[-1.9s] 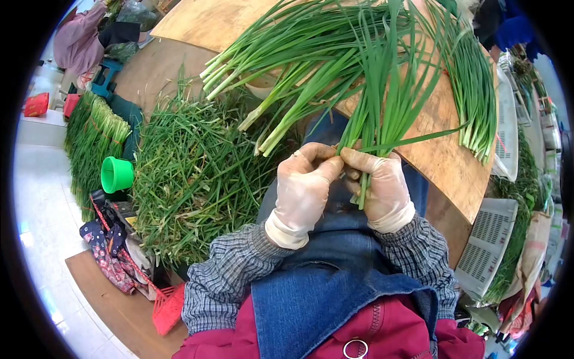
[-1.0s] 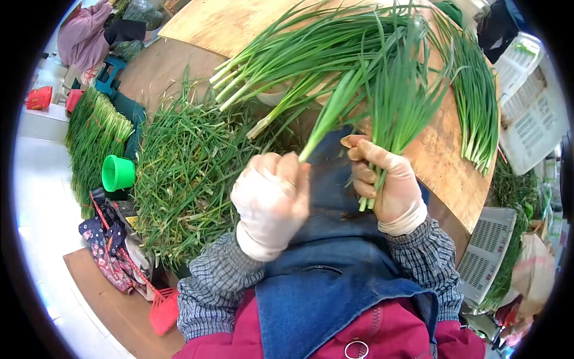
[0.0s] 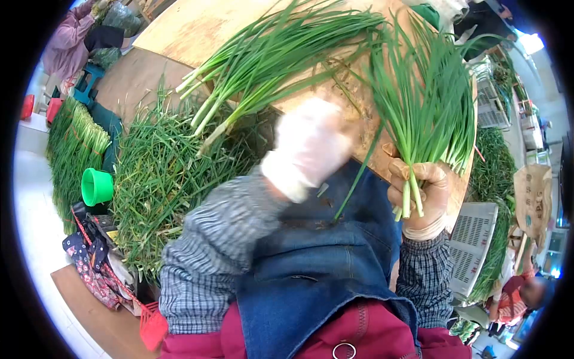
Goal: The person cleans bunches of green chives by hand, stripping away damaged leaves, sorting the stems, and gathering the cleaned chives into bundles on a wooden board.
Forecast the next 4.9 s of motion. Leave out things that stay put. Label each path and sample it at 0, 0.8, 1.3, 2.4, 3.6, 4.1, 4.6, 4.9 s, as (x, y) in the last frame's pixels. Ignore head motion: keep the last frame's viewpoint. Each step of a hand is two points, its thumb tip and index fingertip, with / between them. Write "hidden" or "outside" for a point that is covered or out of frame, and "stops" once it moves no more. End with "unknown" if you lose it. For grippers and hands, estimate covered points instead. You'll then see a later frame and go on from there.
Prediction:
bunch of cleaned green chives: (418, 126) (357, 106) (326, 112) (332, 113) (330, 116) (342, 112) (350, 100) (331, 103)
left hand: (353, 124)/(336, 109) (201, 167)/(188, 154) (286, 174)/(289, 175) (297, 164)/(297, 171) (302, 162)/(306, 161) (278, 167)/(285, 170) (157, 234)/(149, 222) (247, 159)/(235, 148)
right hand: (419, 163)/(397, 151) (345, 152)/(324, 147) (301, 155)/(296, 151) (306, 150)/(299, 151) (308, 148)/(301, 150) (321, 153)/(321, 156) (344, 138)/(324, 123) (316, 147)/(301, 139)

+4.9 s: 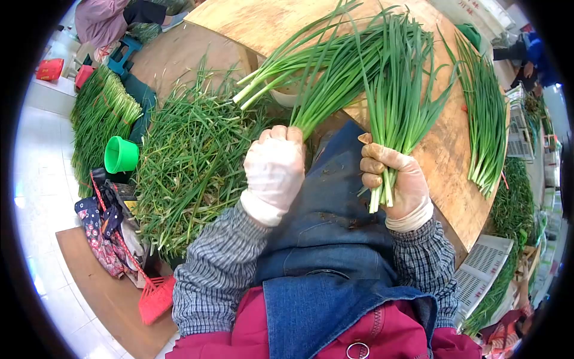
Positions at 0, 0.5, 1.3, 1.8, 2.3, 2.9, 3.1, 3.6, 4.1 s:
bunch of cleaned green chives: (396, 109) (402, 114) (407, 116) (404, 124) (417, 120) (431, 126) (425, 124) (410, 134) (414, 133)
green chive stalk: hidden (332, 108) (385, 120) (384, 135) (395, 128) hidden hidden hidden hidden
leafy chive stalks: (321, 94) (321, 94) (321, 94) (321, 94) (321, 94) (339, 98) (387, 121) (386, 131) (392, 132)
left hand: (305, 149)/(297, 135) (167, 213)/(167, 211) (353, 183)/(351, 174) (378, 157)/(377, 164) (292, 198)/(290, 196) (306, 158)/(306, 150) (361, 181)/(361, 169) (387, 167)/(380, 173) (390, 156)/(386, 163)
right hand: (379, 148)/(362, 137) (382, 146)/(375, 138) (383, 147)/(370, 137) (388, 154)/(374, 148) (397, 143)/(384, 140) (418, 157)/(408, 161) (394, 152)/(392, 146) (393, 166)/(387, 163) (398, 162)/(392, 164)

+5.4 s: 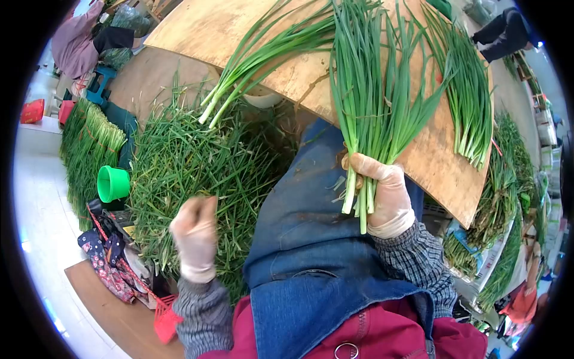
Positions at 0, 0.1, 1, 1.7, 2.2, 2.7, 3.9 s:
bunch of cleaned green chives: (375, 121) (377, 118) (397, 114) (397, 102) (422, 98) (390, 93) (303, 108)
left hand: (211, 199)/(210, 200) (278, 162)/(274, 141) (318, 119)/(301, 97) (205, 201)/(198, 178) (211, 156)/(208, 149) (211, 87)/(222, 98) (324, 146)/(319, 129)
right hand: (354, 158)/(354, 155) (355, 160)/(357, 152) (397, 163)/(376, 146) (426, 153)/(366, 130) (450, 172)/(410, 128) (387, 155)/(363, 132) (274, 233)/(250, 204)

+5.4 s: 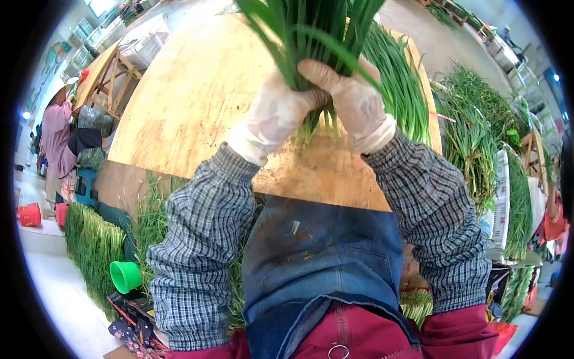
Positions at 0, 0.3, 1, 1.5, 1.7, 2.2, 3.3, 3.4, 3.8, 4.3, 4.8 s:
bunch of cleaned green chives: (318, 40) (391, 66) (388, 89) (382, 93) (382, 93) (377, 83) (380, 78) stops
left hand: (334, 97)/(325, 68) (416, 36)/(399, 40) (404, 80)/(389, 87) (403, 121)/(391, 122) (413, 171)/(403, 168) (391, 155)/(391, 154) (369, 102)/(370, 101) (356, 95)/(357, 93) (356, 91)/(352, 88) (360, 95)/(355, 90) (350, 92)/(347, 88)
right hand: (302, 69)/(310, 48) outside/(377, 4) (392, 56)/(406, 54) (375, 80)/(396, 59) (376, 83)/(397, 60) (379, 82)/(396, 60) (413, 109)/(412, 105) (418, 106)/(415, 107) stops

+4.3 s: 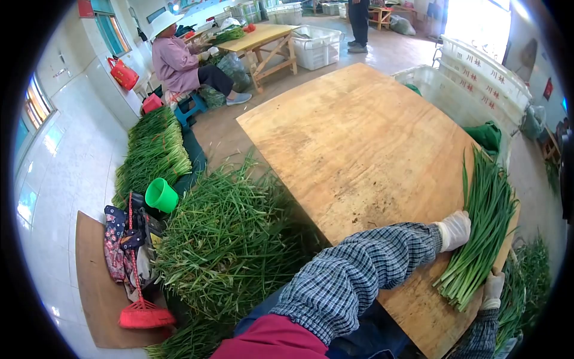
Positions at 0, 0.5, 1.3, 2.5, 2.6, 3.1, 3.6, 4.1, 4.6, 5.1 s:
left hand: (458, 237)/(457, 230) (454, 230)/(454, 226) (394, 343)/(391, 335) (374, 345)/(374, 342) (372, 345)/(372, 342) (374, 345)/(374, 342) (376, 343)/(376, 340) (378, 342)/(379, 341) (374, 343)/(373, 342) outside
right hand: (488, 269)/(485, 265) (488, 268)/(485, 265) (467, 325)/(468, 316) (458, 323)/(457, 318) (458, 324)/(457, 318) (464, 333)/(464, 325) (457, 337)/(458, 328) (457, 338)/(458, 329) (457, 346)/(458, 337) unknown

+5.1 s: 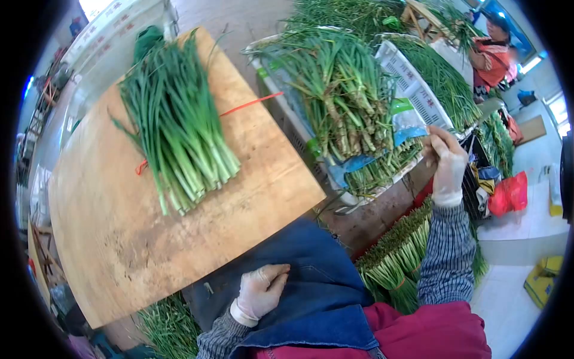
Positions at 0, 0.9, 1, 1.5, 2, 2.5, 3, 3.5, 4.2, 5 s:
bunch of untrimmed chives with muddy roots: (336, 81) (349, 74) (354, 68) (356, 66) (357, 74) (368, 60) (343, 69) (356, 53) (354, 62) hidden
left hand: (283, 276)/(287, 268) (320, 78)/(311, 83) (328, 80)/(318, 84) (351, 95)/(352, 98) (320, 99)/(312, 109) (315, 97)/(319, 96) (362, 104)/(361, 103) (356, 108)/(364, 104) (378, 117)/(378, 108) (363, 127)/(365, 113)
right hand: (435, 137)/(430, 129) (375, 80)/(381, 93) (372, 79)/(382, 92) (364, 65)/(372, 86) (377, 90)/(376, 91) (384, 73)/(384, 78) (353, 85)/(361, 85) (376, 70)/(375, 70) (371, 90)/(370, 92) unknown

